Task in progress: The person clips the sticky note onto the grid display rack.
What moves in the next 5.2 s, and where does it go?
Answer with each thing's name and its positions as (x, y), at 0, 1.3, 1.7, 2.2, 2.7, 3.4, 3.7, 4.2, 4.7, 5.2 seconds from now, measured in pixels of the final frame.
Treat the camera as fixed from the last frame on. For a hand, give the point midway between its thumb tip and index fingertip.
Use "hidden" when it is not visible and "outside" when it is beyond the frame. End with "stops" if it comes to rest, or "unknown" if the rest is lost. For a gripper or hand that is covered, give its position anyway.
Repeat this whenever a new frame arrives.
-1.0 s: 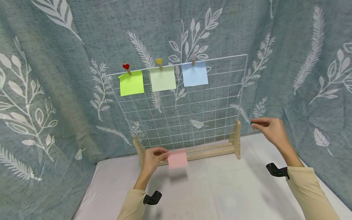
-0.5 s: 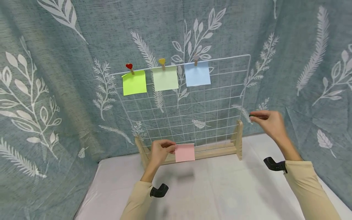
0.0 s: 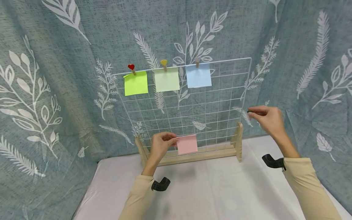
pink sticky note: (187, 145) (208, 123) (218, 116) (225, 109) (234, 95) (232, 80) (233, 77) (234, 75) (233, 73) (233, 71)
dark green heart clothespin: (249, 111) (242, 95) (242, 91) (248, 85) (252, 76) (248, 61) (245, 58) (232, 56) stops
left hand: (171, 137) (190, 115) (198, 107) (205, 100) (214, 86) (211, 71) (211, 70) stops
right hand: (239, 111) (232, 94) (233, 90) (238, 85) (242, 74) (239, 61) (236, 57) (223, 55) stops

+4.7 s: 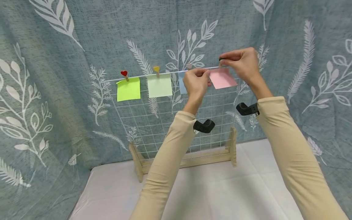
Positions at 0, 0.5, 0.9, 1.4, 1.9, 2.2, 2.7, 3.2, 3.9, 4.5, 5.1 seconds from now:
left hand: (202, 72) (201, 73) (202, 72) (202, 70) (202, 70) (202, 71) (202, 81) (201, 86) (197, 95) (189, 108) (182, 122)
right hand: (212, 60) (211, 60) (213, 60) (211, 61) (210, 61) (210, 61) (211, 62) (216, 63) (217, 73) (209, 96) (202, 118)

